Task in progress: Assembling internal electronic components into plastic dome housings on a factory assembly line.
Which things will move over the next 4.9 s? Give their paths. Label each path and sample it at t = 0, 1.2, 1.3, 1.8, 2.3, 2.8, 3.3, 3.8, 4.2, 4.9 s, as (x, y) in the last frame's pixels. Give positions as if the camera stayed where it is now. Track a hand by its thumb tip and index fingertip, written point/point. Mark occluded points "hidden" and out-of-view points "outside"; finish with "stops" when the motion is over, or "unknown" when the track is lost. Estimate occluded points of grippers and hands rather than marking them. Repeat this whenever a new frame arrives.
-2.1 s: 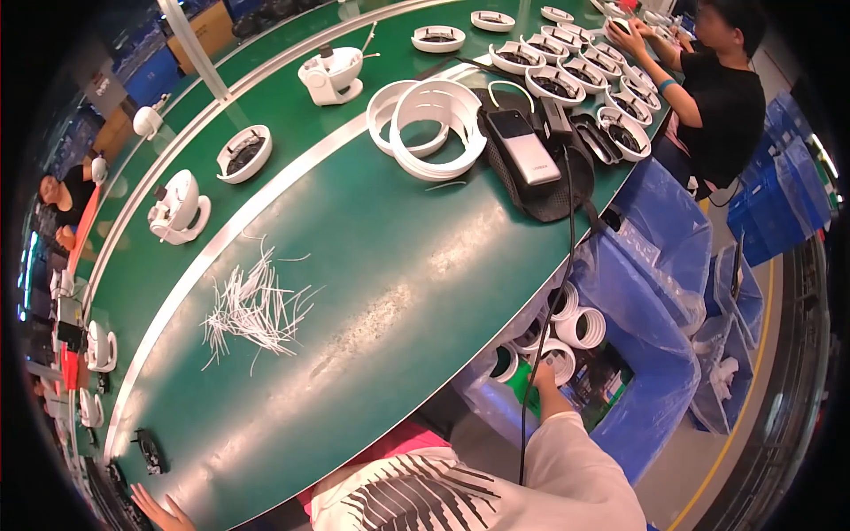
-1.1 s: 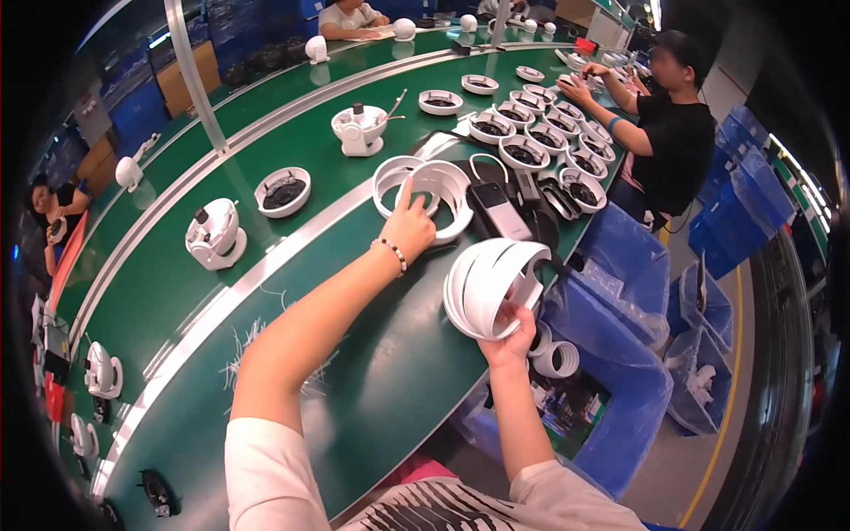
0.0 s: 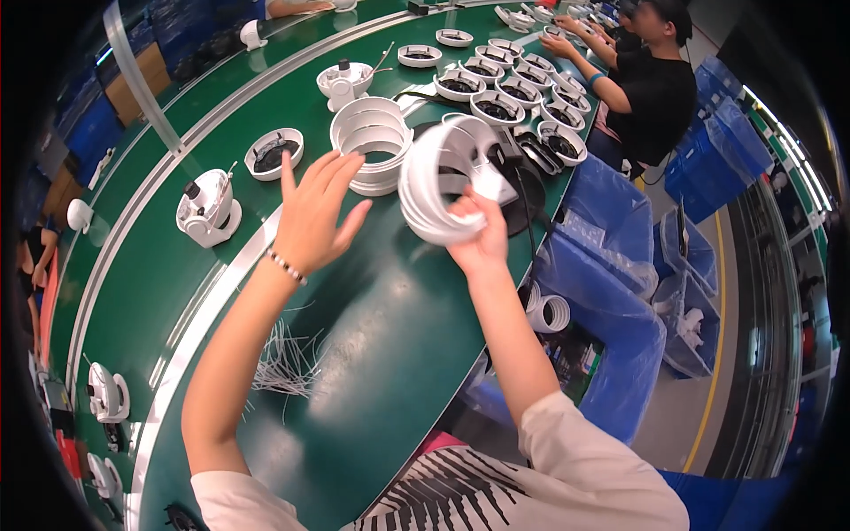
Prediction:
stack of white plastic rings: (449, 179) (438, 194) stops
stack of white plastic rings: (550, 313) (550, 313) (553, 295) (566, 330) (598, 328) (508, 273) (499, 248) stops
stack of white plastic rings: (488, 355) (488, 355) (488, 355) (488, 355) (488, 355) (488, 355) (488, 355) (488, 355) (489, 353) (525, 364)
left hand: (361, 206)/(360, 159) (464, 392)/(467, 334) (457, 386)/(464, 333) (489, 398)/(501, 338) (482, 416)/(497, 359) (430, 422)/(440, 396) (435, 396)/(442, 365) (444, 393)/(462, 350) (444, 393)/(459, 354) (447, 409)/(463, 361)
right hand: (475, 194)/(470, 191) (602, 273)/(611, 262) (561, 299)/(571, 292) (548, 343)/(557, 331) (596, 327)/(605, 312) (529, 291)/(518, 276) (536, 253)/(548, 243) (522, 329)/(518, 334) (497, 370)/(493, 365) (514, 375)/(522, 356)

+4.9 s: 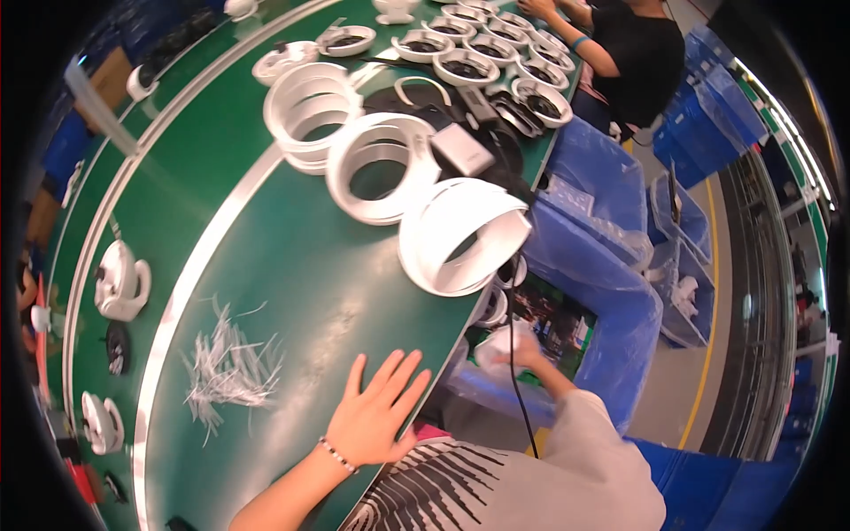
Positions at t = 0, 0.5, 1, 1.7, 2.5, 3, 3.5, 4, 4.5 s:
stack of white plastic rings: (505, 350) (217, 453) (242, 227) (256, 197) stops
stack of white plastic rings: (489, 305) (489, 305) (489, 305) (489, 305) (489, 305) (489, 305) (458, 315) (486, 349) (477, 377)
black disc with circuit board: (117, 349) (117, 349) (117, 349) (127, 337) (175, 501) hidden hidden hidden outside
left hand: (410, 428)/(422, 374) (390, 458)/(392, 413) (155, 419)/(144, 408) (136, 344)/(114, 320) (202, 516)/(174, 495) (239, 510)/(188, 510) (372, 498)/(324, 447) (365, 502)/(322, 458) (366, 506)/(340, 471)
right hand: (493, 363)/(502, 340) (327, 436)/(310, 387) (276, 209)/(287, 199) (391, 517)/(379, 491) outside (559, 278)/(559, 277) (473, 325)/(471, 319) (478, 364)/(483, 344) (491, 426)/(472, 366)

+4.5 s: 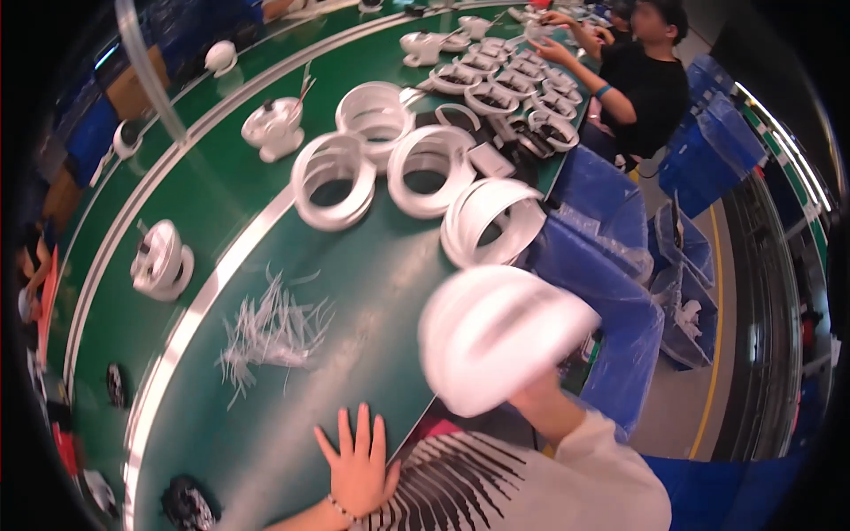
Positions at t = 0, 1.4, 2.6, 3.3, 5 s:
stack of white plastic rings: (505, 339) (445, 238) stops
black disc with circuit board: (116, 385) (129, 374) (206, 453) stops
left hand: (395, 462)/(377, 419) (138, 380)/(127, 375) (411, 507)/(382, 464) (408, 525)/(371, 490) (428, 479)/(419, 457)
right hand: (526, 345)/(509, 303) (562, 306)/(586, 285) (314, 371)/(300, 370) (434, 278)/(379, 242) (497, 497)/(589, 463)

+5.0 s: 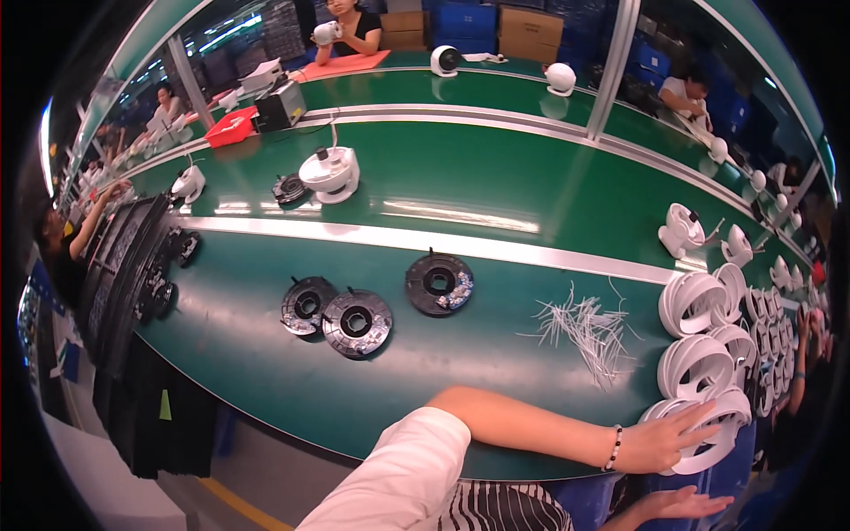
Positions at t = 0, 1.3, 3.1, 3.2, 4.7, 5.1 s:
black disc with circuit board: (438, 283) (446, 268) (528, 300) (534, 301) (521, 323) (451, 232)
white plastic housing ring: (684, 435) (588, 310) (540, 293) (548, 292) (531, 317) (458, 225)
left hand: (671, 456)/(692, 436) (441, 258)/(442, 229) (503, 261)/(544, 275) (504, 260)/(545, 275) (495, 283)/(519, 289) (410, 216)/(432, 219)
right hand: (700, 484)/(728, 497) (631, 319)/(592, 277) (524, 341)/(583, 263) (529, 338)/(589, 261) (518, 368)/(536, 338) (512, 393)/(560, 340)

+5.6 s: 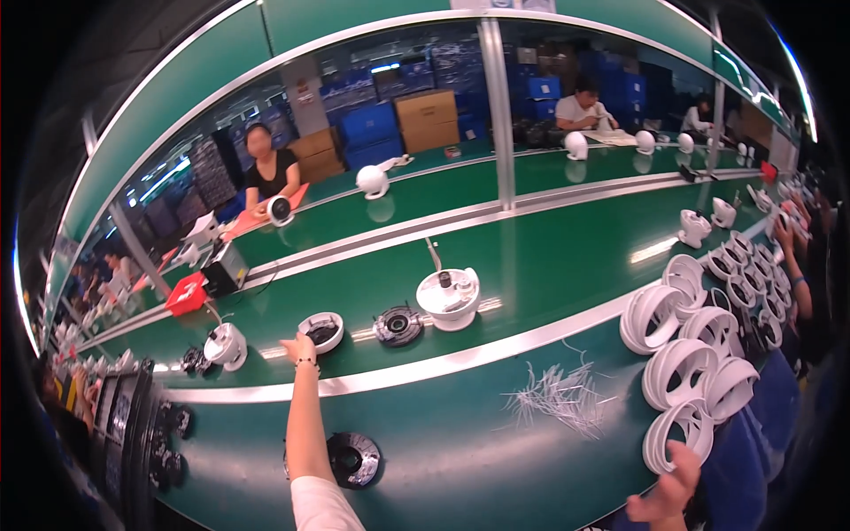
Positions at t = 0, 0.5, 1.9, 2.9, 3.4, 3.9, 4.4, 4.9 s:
black disc with circuit board: (320, 333) (485, 316) stops
white plastic housing ring: (321, 333) (485, 317) stops
black disc with circuit board: (398, 324) (398, 324) (439, 416) (464, 401) (478, 425) (473, 431) (469, 435) (484, 443)
white plastic housing ring: hidden hidden hidden (509, 424) (485, 420) (476, 430) (468, 433) (485, 440)
left hand: (305, 329)/(289, 329) (389, 305)/(379, 291) (420, 410)/(429, 388) (469, 419)/(456, 393) (440, 399)/(487, 402) (444, 406)/(485, 408) (443, 408)/(485, 410) (460, 430)/(480, 419)
right hand: (630, 502)/(666, 473) (718, 448)/(736, 428) (686, 491)/(692, 489) (514, 457)/(550, 383) (477, 464)/(500, 388) (466, 477)/(484, 408) (466, 475)/(488, 403) (459, 466)/(508, 399)

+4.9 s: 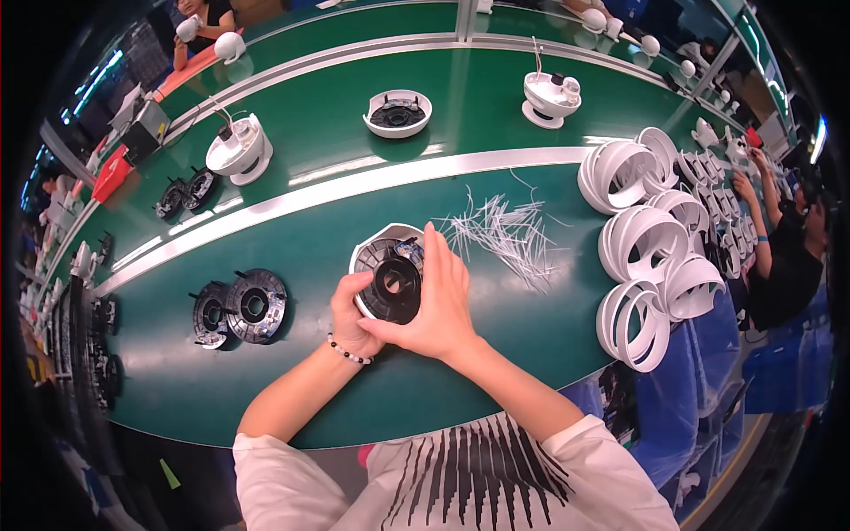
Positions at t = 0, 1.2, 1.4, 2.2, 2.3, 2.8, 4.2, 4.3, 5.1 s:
black disc with circuit board: (394, 280) (294, 101) stops
white plastic housing ring: (396, 276) (300, 104) stops
black disc with circuit board: (201, 187) (201, 187) (209, 182) (236, 166) (229, 156) (307, 204) (407, 244) (405, 242) (404, 251)
white plastic housing ring: hidden (639, 336) (639, 330) (640, 335) (647, 337) (478, 318) (419, 249) (421, 245) (410, 260)
left hand: (368, 268)/(398, 255) (315, 131)/(311, 130) (234, 138)/(240, 132) (250, 163)/(243, 143) (246, 152)/(240, 138) (303, 185)/(299, 169) (360, 215)/(422, 221) (365, 219)/(415, 219) (356, 233)/(409, 224)
right hand: (370, 321)/(435, 226) (622, 339)/(633, 322) (632, 341)/(661, 316) (635, 362)/(642, 356) (648, 360)/(654, 359) (491, 375)/(484, 369) (411, 293)/(453, 200) (410, 291)/(454, 196) (399, 320)/(432, 211)

